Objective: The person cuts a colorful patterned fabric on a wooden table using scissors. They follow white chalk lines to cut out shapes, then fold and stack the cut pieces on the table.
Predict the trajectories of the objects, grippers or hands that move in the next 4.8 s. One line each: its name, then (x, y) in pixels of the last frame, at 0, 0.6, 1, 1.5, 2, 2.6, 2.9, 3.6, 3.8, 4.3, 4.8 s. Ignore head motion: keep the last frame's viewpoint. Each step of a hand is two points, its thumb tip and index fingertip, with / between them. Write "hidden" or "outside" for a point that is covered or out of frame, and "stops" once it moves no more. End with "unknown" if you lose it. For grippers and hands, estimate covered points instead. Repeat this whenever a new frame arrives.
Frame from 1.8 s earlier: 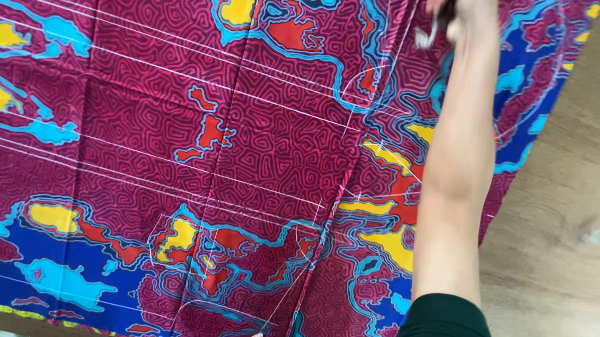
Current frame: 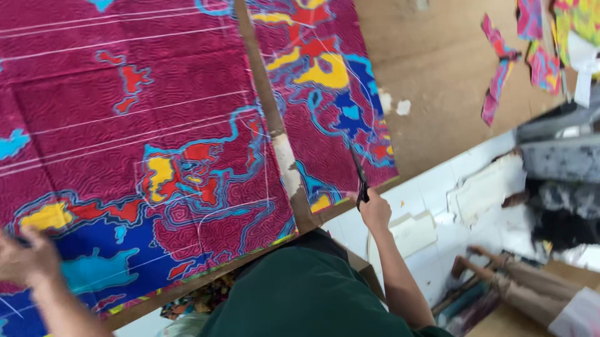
black tailor scissors: (360, 176) (393, 160) (395, 135) (431, 122) (452, 90) (477, 95) (439, 96) (431, 77) (430, 80) (427, 88) (368, 168)
large chalk-marked patterned fabric: (117, 117) (192, 140) stops
long patterned fabric panel: (314, 51) (268, 24) (278, 11) (289, 8) (313, 38) (361, 23) (348, 14) (338, 12) (336, 15) (326, 48) (338, 57)
narrow twisted fabric scrap: (502, 62) (502, 62) (502, 62) (502, 62) (471, 53) (458, 48) stops
left hand: (30, 230)/(5, 230) (336, 158)/(338, 138) (360, 171)/(357, 153) (362, 161)/(362, 157) (392, 150)/(392, 147) (434, 89)/(432, 78) (311, 45)/(303, 34) outside (260, 1)/outside (271, 59)/(255, 42) (346, 126)/(345, 127)
right hand: (354, 195)/(366, 198) (385, 171)/(390, 182) (387, 151)/(399, 163) (421, 131)/(421, 144) (460, 107)/(462, 103) (470, 111)/(472, 112) (432, 113)/(439, 117) (419, 90)/(436, 93) (421, 95)/(439, 96) (419, 108)/(428, 107) (365, 180)/(362, 190)

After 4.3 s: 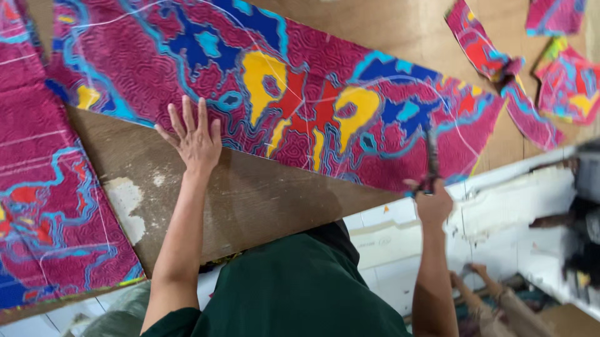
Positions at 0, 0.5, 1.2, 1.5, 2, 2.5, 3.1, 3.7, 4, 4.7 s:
black tailor scissors: (431, 159) (328, 239) (297, 216) (298, 216) (295, 218) (315, 211) (320, 199) (319, 179) (318, 170) (326, 169)
long patterned fabric panel: (295, 103) (309, 116) (310, 141) (311, 142) (312, 142) (310, 139) (310, 133) (309, 131) (308, 130) (316, 117)
left hand: (219, 120)/(201, 99) (297, 207)/(299, 203) (299, 184)/(298, 192) (303, 183)/(302, 191) (302, 184)/(302, 192) (303, 182)/(297, 194) (303, 180)/(300, 190) (303, 181)/(301, 190) (303, 181)/(301, 190) (282, 156)/(273, 162)
right hand: (412, 182)/(426, 183) (316, 257)/(314, 263) (287, 231)/(277, 240) (286, 230)/(278, 239) (284, 231)/(277, 243) (310, 228)/(309, 239) (317, 214)/(318, 227) (315, 198)/(322, 212) (314, 189)/(319, 203) (319, 195)/(319, 202)

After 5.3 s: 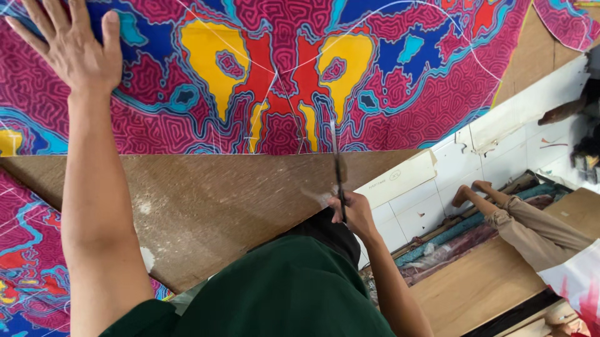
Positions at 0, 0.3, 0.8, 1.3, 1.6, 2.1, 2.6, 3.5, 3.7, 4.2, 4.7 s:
black tailor scissors: (337, 170) (306, 149) (284, 104) (277, 82) (272, 62) (273, 56) (364, 175) (396, 174) (409, 170) (413, 146) (419, 143)
long patterned fabric panel: (279, 75) (276, 74) (272, 73) (266, 71) (262, 71) (259, 70) (106, 15) (297, 43) stops
patterned fabric sleeve piece: hidden hidden hidden hidden hidden hidden (384, 77) (323, 113) (302, 140) (287, 161) (286, 161)
left hand: (112, 9)/outside (112, 6)/outside (106, 4)/outside (103, 3)/outside (109, 5)/outside (104, 7)/outside (255, 16)/outside (276, 173)/(272, 146) (241, 200)/(215, 193) (243, 222)/(232, 222) (229, 224)/(211, 231)
right hand: (329, 198)/(332, 205) (313, 186)/(320, 197) (283, 129)/(287, 148) (272, 103)/(280, 124) (269, 81)/(275, 109) (269, 79)/(278, 101) (348, 203)/(345, 211) (394, 200)/(389, 203) (407, 189)/(398, 189) (409, 174)/(409, 174) (414, 173)/(413, 173)

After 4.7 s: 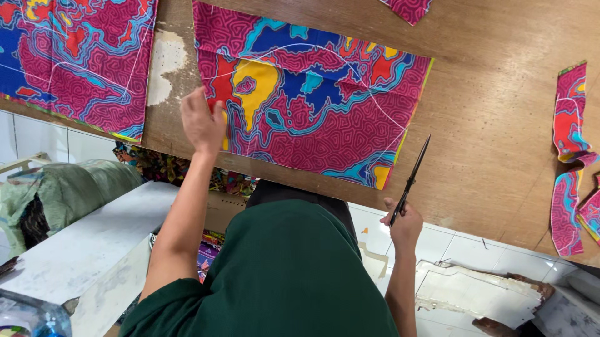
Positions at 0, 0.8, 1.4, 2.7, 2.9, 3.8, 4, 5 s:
black tailor scissors: (411, 182) (401, 215) (375, 199) (371, 185) (371, 181) (374, 174) (377, 168) (405, 141)
patterned fabric sleeve piece: (309, 98) (321, 87) (331, 93) (344, 79) (347, 78) (350, 71) stops
left hand: (221, 101)/(203, 90) (361, 156)/(379, 138) (377, 153)/(397, 142) (384, 152)/(387, 148) (384, 154)/(388, 149) (413, 115)/(432, 99) (413, 114)/(432, 98) (416, 115)/(433, 93)
right hand: (387, 200)/(385, 203) (385, 229)/(378, 235) (369, 218)/(368, 225) (366, 203)/(360, 212) (365, 191)/(358, 202) (365, 178)/(357, 188) (369, 170)/(360, 181) (394, 148)/(381, 162)

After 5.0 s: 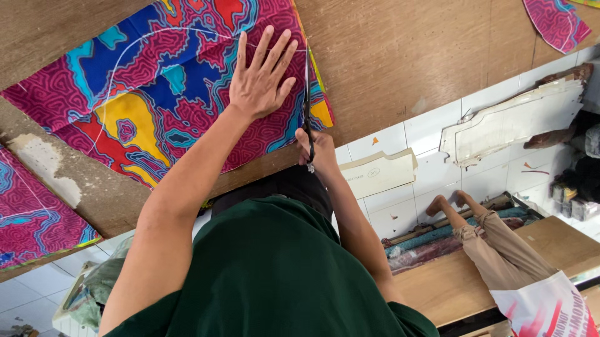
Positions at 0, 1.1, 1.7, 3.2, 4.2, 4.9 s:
black tailor scissors: (307, 110) (323, 151) (290, 136) (251, 118) (229, 105) (208, 81)
patterned fabric sleeve piece: (183, 94) (150, 134) (183, 133) stops
left hand: (294, 80)/(293, 40) (206, 125)/(175, 100) (204, 115)/(170, 93) (193, 114)/(163, 90) (135, 107)/(104, 89) (112, 113)/(88, 109)
right hand: (298, 131)/(300, 148) (332, 179)/(348, 176) (302, 156)/(318, 158) (258, 138)/(274, 144) (236, 124)/(254, 127) (222, 103)/(237, 96)

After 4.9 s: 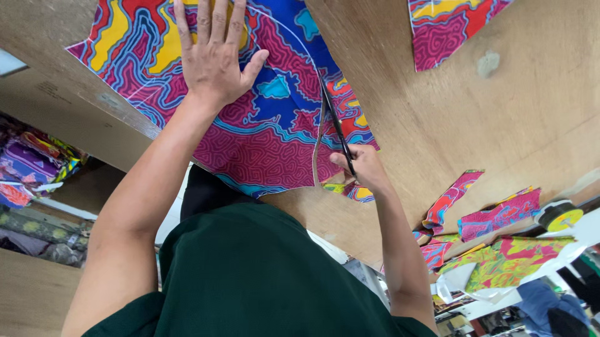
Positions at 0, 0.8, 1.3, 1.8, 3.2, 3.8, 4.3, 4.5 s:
black tailor scissors: (338, 129) (343, 94) (341, 69) (334, 54) (262, 12) outside outside (289, 36)
left hand: (267, 50)/outside (267, 52)/outside (268, 47)/outside (245, 33)/outside (176, 5)/outside (179, 5)/outside (184, 1)/outside outside
right hand: (332, 156)/(345, 166) (343, 129)/(358, 135) (349, 108)/(368, 110) (339, 90)/(366, 85) (270, 55)/(300, 55) (235, 45)/(263, 52) (224, 35)/(254, 46) (287, 77)/(306, 86)

